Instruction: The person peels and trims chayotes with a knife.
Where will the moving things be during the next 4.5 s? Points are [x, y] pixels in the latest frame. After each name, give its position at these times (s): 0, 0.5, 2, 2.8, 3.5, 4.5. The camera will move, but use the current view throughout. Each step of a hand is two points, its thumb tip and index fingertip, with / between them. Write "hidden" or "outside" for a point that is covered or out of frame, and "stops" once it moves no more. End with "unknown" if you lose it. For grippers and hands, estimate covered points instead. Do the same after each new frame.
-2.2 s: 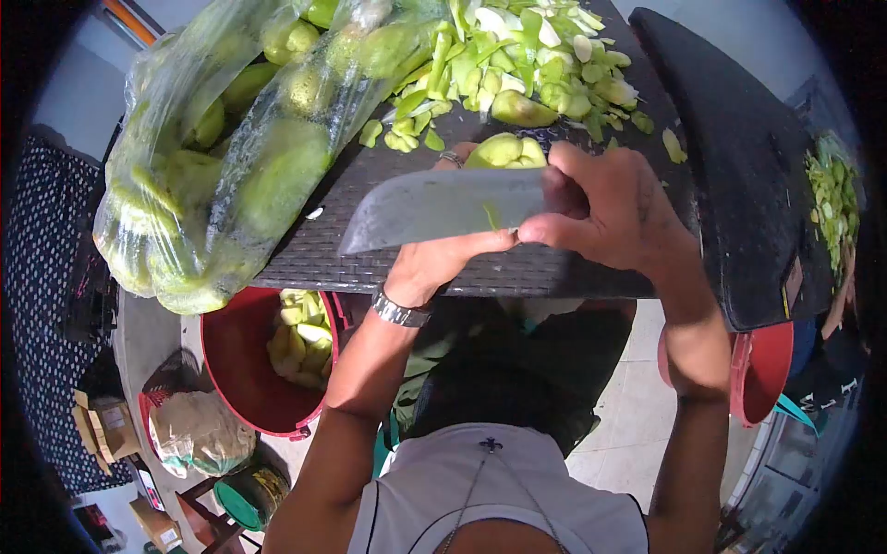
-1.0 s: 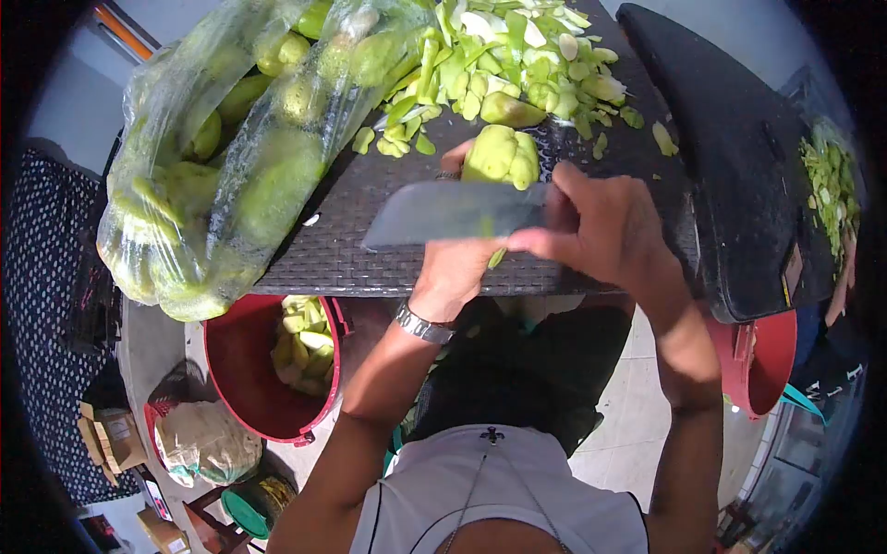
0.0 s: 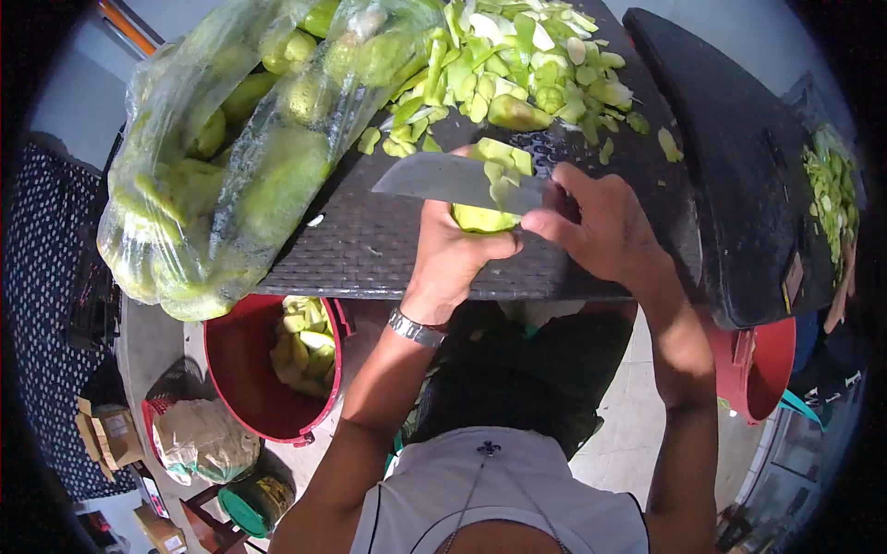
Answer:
pale green peeled chayote: [493, 184] [453, 198] [474, 152] [514, 189] [506, 182] [498, 186]
large knife with red handle: [485, 186] [540, 108] [598, 128] [486, 217] [510, 139] [543, 125]
left hand: [522, 243]/[485, 157] [479, 217]/[452, 158] [430, 122]/[498, 123] [463, 158]/[508, 161] [470, 134]/[513, 138] [462, 144]/[512, 145]
right hand: [540, 217]/[534, 187] [547, 147]/[563, 146] [625, 164]/[597, 218] [519, 272]/[572, 232] [542, 194]/[582, 203] [550, 141]/[565, 173]

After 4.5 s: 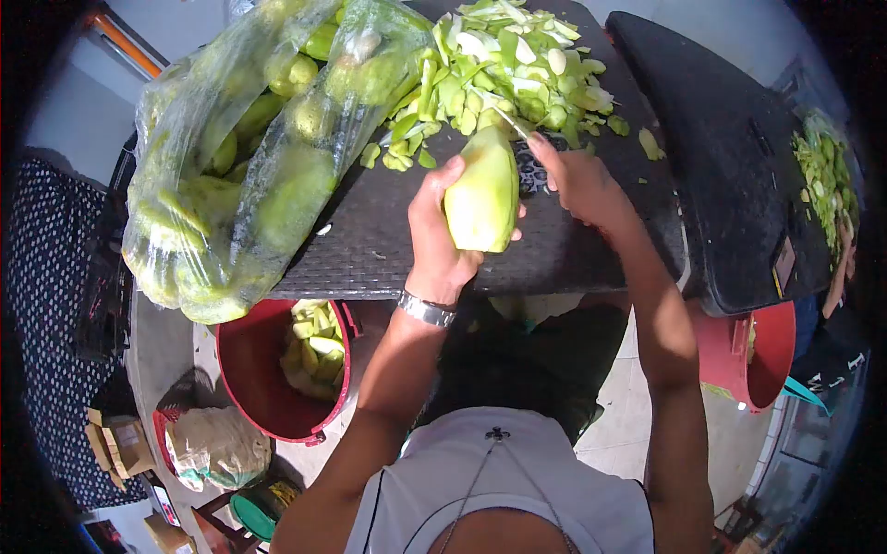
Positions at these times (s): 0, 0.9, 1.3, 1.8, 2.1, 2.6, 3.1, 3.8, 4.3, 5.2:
pale green peeled chayote: [482, 193] [472, 188] [483, 171] [474, 174] [477, 180] [478, 175] [476, 167] [481, 191] [458, 184] [477, 204]
large knife with red handle: [524, 134] [476, 169] [463, 205] [521, 112] [466, 173] [465, 191] [447, 201] [460, 179] [517, 115] [482, 164]
left hand: [449, 158]/[493, 156] [424, 143]/[473, 149] [446, 136]/[483, 153] [442, 134]/[477, 145] [435, 143]/[476, 142] [439, 149]/[463, 146] [445, 147]/[477, 152] [439, 158]/[474, 148] [418, 153]/[465, 143] [441, 161]/[482, 153]
right hand: [530, 149]/[547, 177] [494, 211]/[540, 210] [486, 238]/[533, 220] [541, 145]/[565, 166] [491, 213]/[532, 210] [495, 220]/[533, 209] [484, 233]/[521, 213] [489, 211]/[529, 205] [534, 122]/[547, 172] [508, 226]/[534, 197]

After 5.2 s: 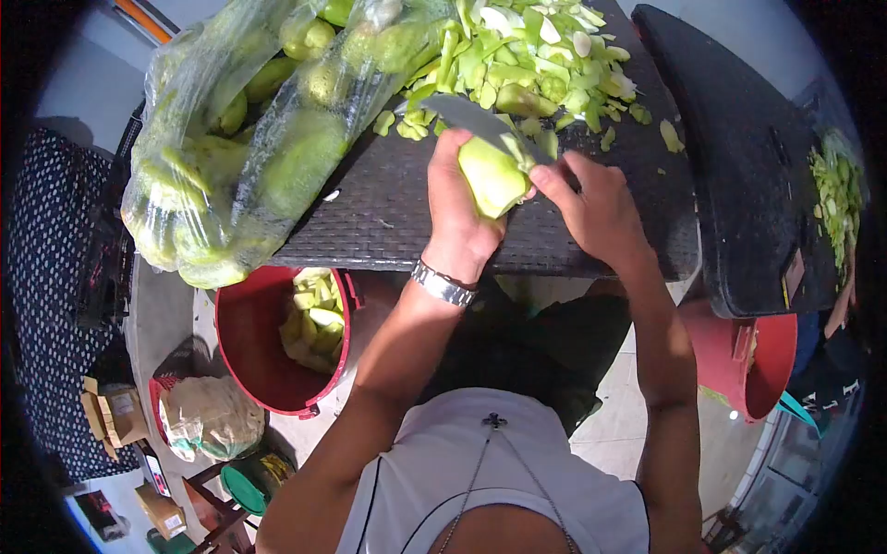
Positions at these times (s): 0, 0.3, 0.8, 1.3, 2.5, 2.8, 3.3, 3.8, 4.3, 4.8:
pale green peeled chayote: [493, 176] [496, 156] [495, 155] [489, 164] [506, 151] [502, 160] [490, 156] [507, 154] [512, 159] [511, 185]
large knife with red handle: [502, 136] [472, 198] [475, 192] [471, 160] [479, 176] [478, 171] [530, 110] [486, 183] [485, 175] [537, 101]
left hand: [459, 129]/[502, 124] [469, 124]/[504, 130] [461, 129]/[500, 123] [448, 134]/[486, 127] [470, 130]/[492, 125] [464, 137]/[482, 132] [446, 120]/[490, 118] [469, 131]/[507, 130] [466, 136]/[508, 135] [484, 139]/[535, 151]
right hand: [525, 201]/[552, 175] [500, 228]/[546, 205] [504, 223]/[546, 206] [509, 190]/[549, 188] [515, 211]/[559, 196] [517, 209]/[552, 197] [556, 121]/[555, 185] [526, 209]/[560, 189] [519, 213]/[560, 195] [561, 155]/[575, 145]

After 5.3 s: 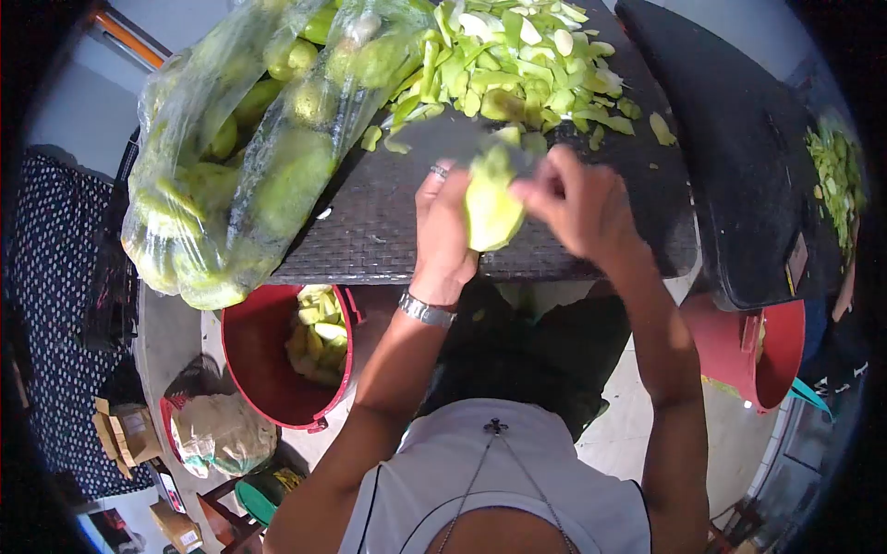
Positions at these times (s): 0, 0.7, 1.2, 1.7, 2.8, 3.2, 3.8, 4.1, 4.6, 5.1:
pale green peeled chayote: [495, 198] [469, 186] [485, 174] [496, 170] [482, 168] [488, 177] [489, 204] [478, 169] [485, 164] [470, 174]
large knife with red handle: [485, 150] [533, 131] [460, 212] [476, 208] [468, 208] [460, 229] [484, 152] [452, 178] [452, 207] [524, 112]
left hand: [465, 159]/[483, 160] [423, 147]/[483, 148] [448, 155]/[491, 155] [465, 157]/[499, 152] [446, 137]/[488, 147] [456, 151]/[500, 157] [461, 168]/[485, 153] [435, 144]/[473, 139] [448, 142]/[486, 139] [435, 141]/[469, 140]
right hand: [512, 190]/[550, 183] [558, 138]/[560, 202] [488, 262]/[532, 224] [506, 248]/[545, 215] [497, 251]/[543, 221] [491, 266]/[531, 209] [509, 198]/[547, 199] [489, 230]/[521, 208] [483, 249]/[530, 215] [540, 163]/[554, 191]

